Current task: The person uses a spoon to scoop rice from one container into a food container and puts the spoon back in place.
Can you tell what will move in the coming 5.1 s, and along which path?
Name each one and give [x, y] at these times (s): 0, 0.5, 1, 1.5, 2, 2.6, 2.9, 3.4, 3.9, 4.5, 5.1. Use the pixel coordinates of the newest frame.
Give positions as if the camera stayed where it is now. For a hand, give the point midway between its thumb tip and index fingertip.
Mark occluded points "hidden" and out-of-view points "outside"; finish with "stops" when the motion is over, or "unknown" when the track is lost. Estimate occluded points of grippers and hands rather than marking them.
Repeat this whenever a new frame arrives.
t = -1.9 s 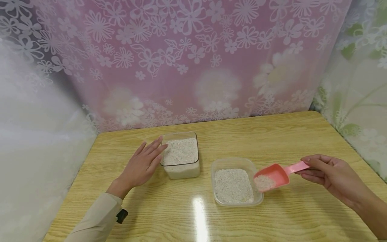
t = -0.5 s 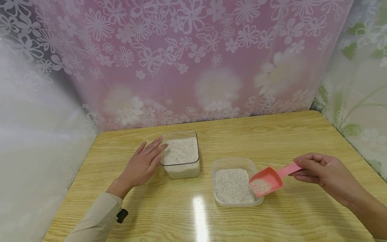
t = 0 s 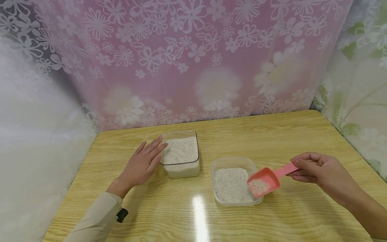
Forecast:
pink plastic scoop: [269, 180] [267, 182] [267, 180] [267, 164] [252, 146] [215, 135] [198, 139] [190, 143] [181, 149] stops
right hand: [297, 163] [294, 164] [292, 163] [297, 149] [285, 135] [243, 123] [223, 126] [211, 129] [199, 137] [197, 137] [204, 137]

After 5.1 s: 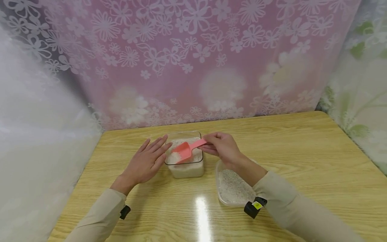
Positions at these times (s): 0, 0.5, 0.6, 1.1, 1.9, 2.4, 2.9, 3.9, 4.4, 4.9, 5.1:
pink plastic scoop: [187, 149] [192, 147] [193, 147] [200, 143] [221, 140] [251, 150] [275, 164] [279, 166] [279, 168] [278, 173] [278, 173]
right hand: [208, 137] [217, 136] [218, 135] [225, 133] [251, 132] [282, 143] [309, 155] [314, 156] [314, 157] [312, 160] [312, 160]

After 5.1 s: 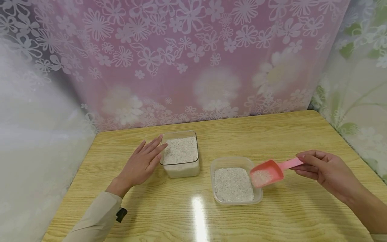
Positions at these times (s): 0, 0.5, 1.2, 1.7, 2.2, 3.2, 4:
pink plastic scoop: [272, 171] [269, 174] [265, 177] [259, 159] [242, 139] [197, 139] [184, 150]
right hand: [304, 157] [300, 159] [291, 160] [292, 144] [272, 127] [217, 123] [201, 136]

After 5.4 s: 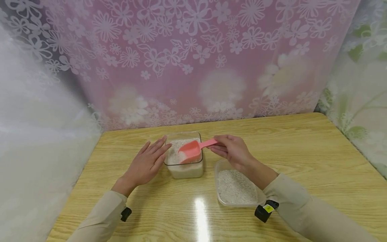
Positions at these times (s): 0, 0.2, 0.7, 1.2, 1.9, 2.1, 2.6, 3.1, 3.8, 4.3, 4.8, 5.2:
pink plastic scoop: [194, 149] [195, 147] [197, 144] [208, 142] [245, 149] [253, 154] [262, 160] [260, 162] [264, 162] [268, 162] [271, 166] [271, 165]
right hand: [218, 137] [220, 137] [225, 135] [236, 133] [275, 142] [283, 147] [293, 151] [290, 151] [293, 150] [297, 149] stops

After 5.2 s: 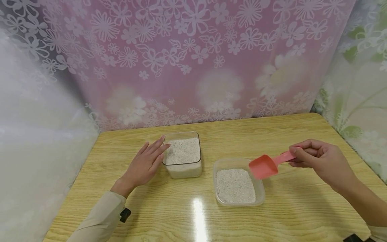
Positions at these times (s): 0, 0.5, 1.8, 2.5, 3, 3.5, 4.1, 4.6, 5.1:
pink plastic scoop: [268, 165] [268, 165] [234, 132] [202, 138] [191, 142] [182, 147] [179, 149] [181, 150] hidden
right hand: [294, 152] [292, 152] [264, 122] [228, 127] [215, 130] [205, 135] [201, 136] [203, 140] unknown

